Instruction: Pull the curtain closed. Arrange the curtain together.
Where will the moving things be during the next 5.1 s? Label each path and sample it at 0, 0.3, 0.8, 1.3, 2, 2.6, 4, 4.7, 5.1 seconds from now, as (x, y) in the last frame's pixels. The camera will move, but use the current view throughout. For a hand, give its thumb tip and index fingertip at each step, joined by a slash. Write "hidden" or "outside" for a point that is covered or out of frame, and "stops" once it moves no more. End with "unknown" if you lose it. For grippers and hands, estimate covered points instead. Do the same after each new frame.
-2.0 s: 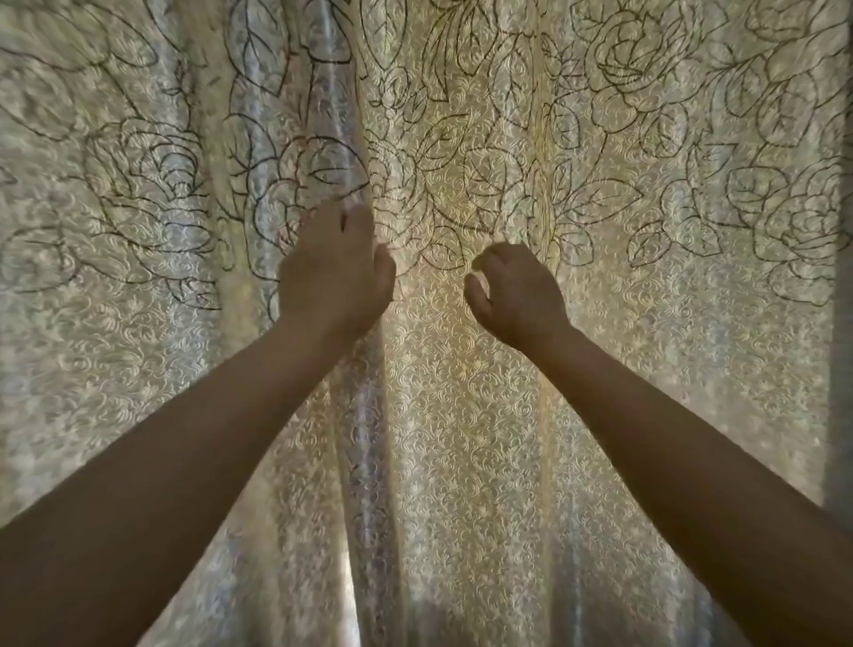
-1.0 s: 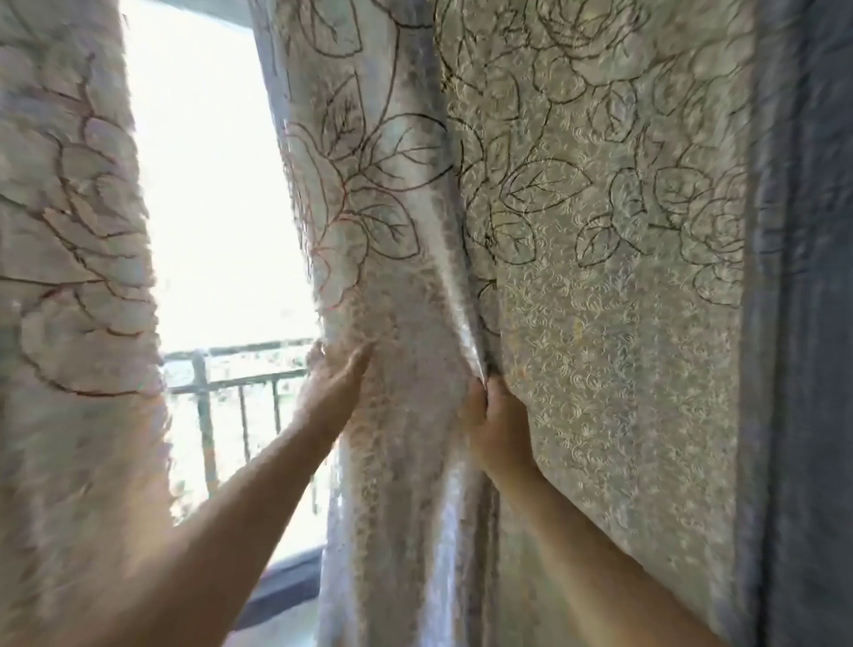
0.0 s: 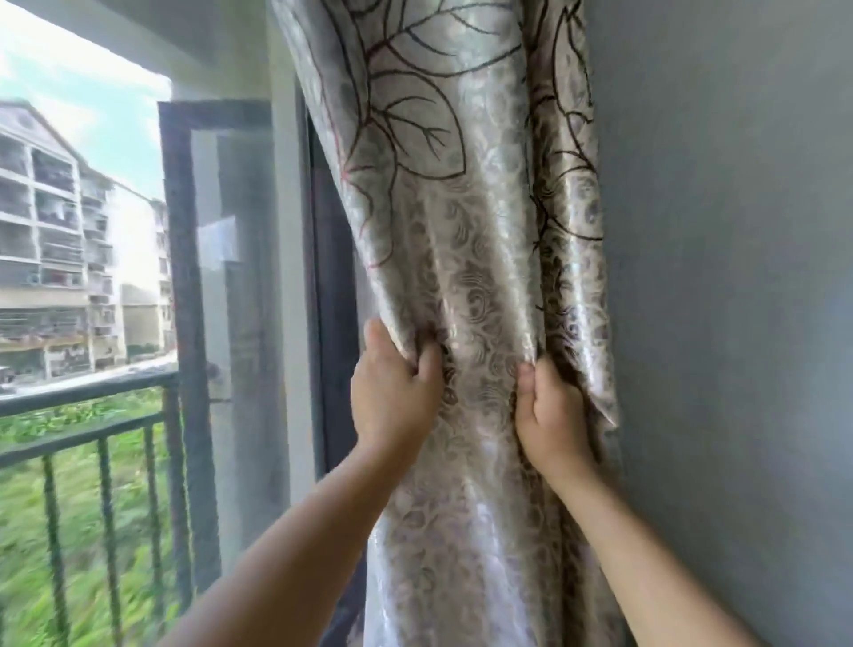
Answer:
beige floral curtain panel: (473, 320) (549, 319) (567, 286) (558, 281) (564, 292) (560, 277) (537, 298) hidden hidden
left hand: (417, 335)/(401, 334) (499, 333)/(479, 333) (550, 316)/(533, 319) (565, 306)/(544, 313) (550, 277)/(531, 281) (546, 268)/(541, 282) (468, 372)/(469, 360) unknown
right hand: (520, 365)/(523, 387) (583, 352)/(585, 371) (607, 329)/(610, 340) (609, 321)/(610, 331) (600, 269)/(623, 265) (602, 254)/(604, 268) (540, 361)/(539, 330) outside unknown

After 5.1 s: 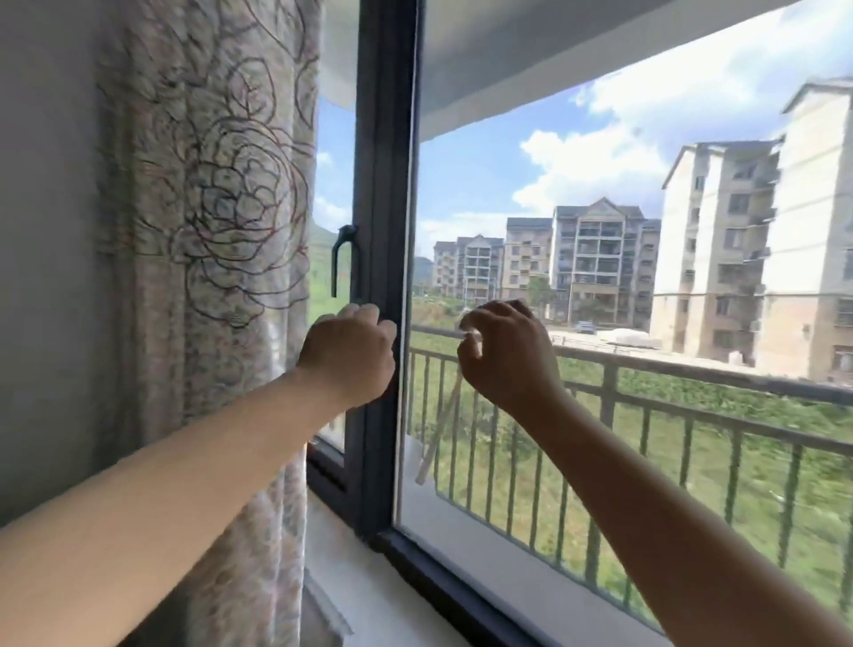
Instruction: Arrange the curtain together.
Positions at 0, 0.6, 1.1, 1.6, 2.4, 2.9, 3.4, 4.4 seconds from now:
beige floral curtain panel: (213, 307) (188, 271) (166, 255) (153, 258) (118, 249) (126, 245) (115, 245) (136, 239)
left hand: (385, 339)/(375, 332) (229, 287)/(179, 252) (192, 272)/(180, 274) (146, 253)/(139, 252) (125, 250)/(119, 255) (121, 251)/(118, 254) (106, 255)/(98, 260) (123, 221)/(114, 220)
right hand: (470, 332)/(461, 322) (273, 269)/(306, 265) (239, 254)/(247, 267) (195, 250)/(201, 261) (166, 248)/(173, 255) (159, 249)/(167, 254) (142, 256)/(150, 260) (163, 216)/(169, 218)

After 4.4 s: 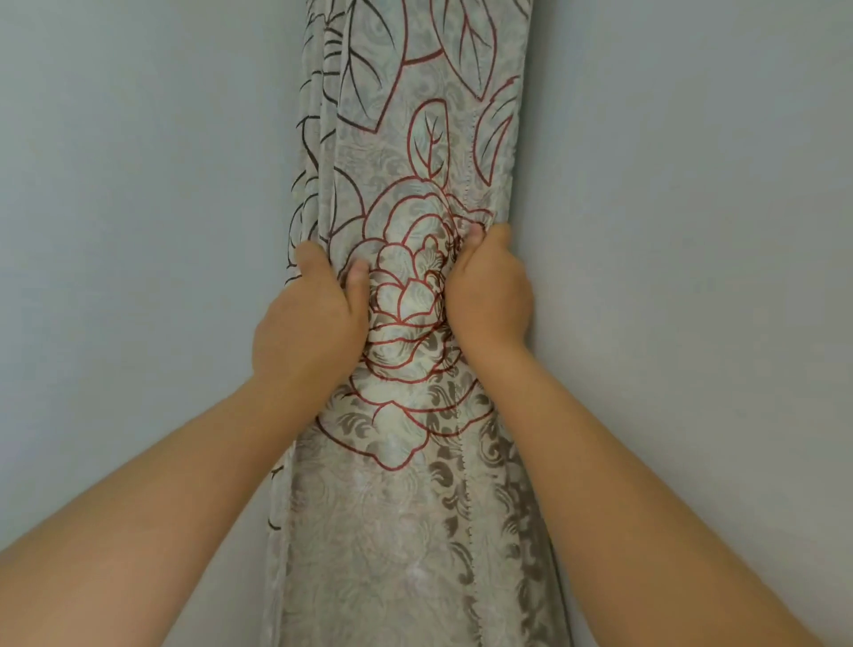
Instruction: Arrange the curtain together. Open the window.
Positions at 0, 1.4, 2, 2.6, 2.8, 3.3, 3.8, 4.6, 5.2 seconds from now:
beige floral curtain panel: (400, 313) (403, 414) hidden hidden hidden hidden hidden hidden hidden
left hand: (358, 252)/(326, 261) (397, 366)/(426, 348) unknown
right hand: (478, 219)/(480, 235) (595, 370)/(575, 325) unknown

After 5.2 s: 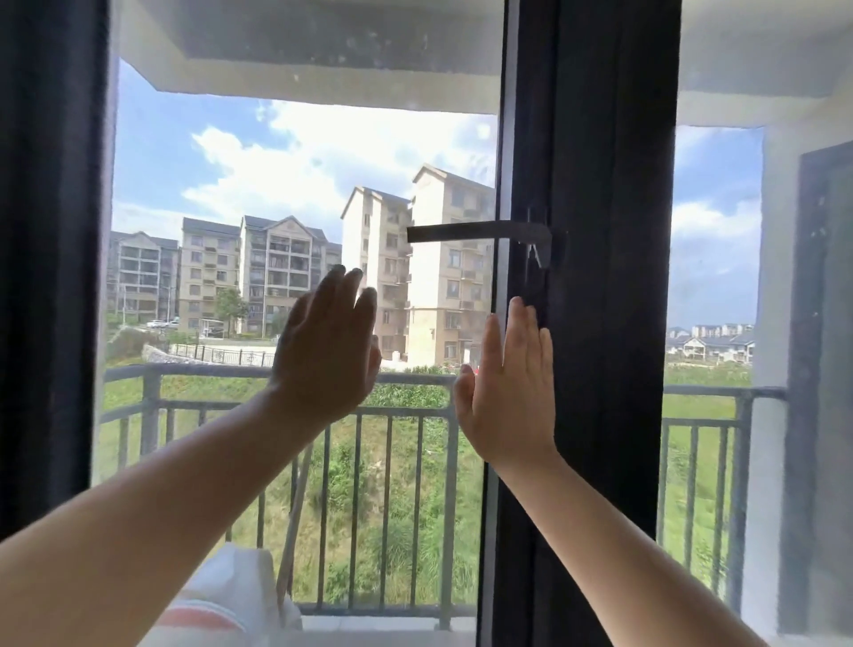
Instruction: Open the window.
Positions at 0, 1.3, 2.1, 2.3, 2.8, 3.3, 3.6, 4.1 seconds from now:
black-framed casement window with handle: (307, 307) (301, 322) (303, 357) (300, 369) (300, 378) (291, 371) (289, 366) (296, 363)
left hand: (362, 338)/(355, 295) (354, 377)/(344, 329) (327, 453)/(326, 402) (329, 454)/(330, 403) (341, 438)/(340, 392) (341, 428)/(341, 386) (338, 420)/(336, 393) (363, 393)/(366, 358)
right hand: (470, 362)/(494, 309) (455, 358)/(465, 333) (470, 422)/(510, 428) (469, 420)/(504, 425) (443, 399)/(467, 401) (417, 390)/(435, 391) stops

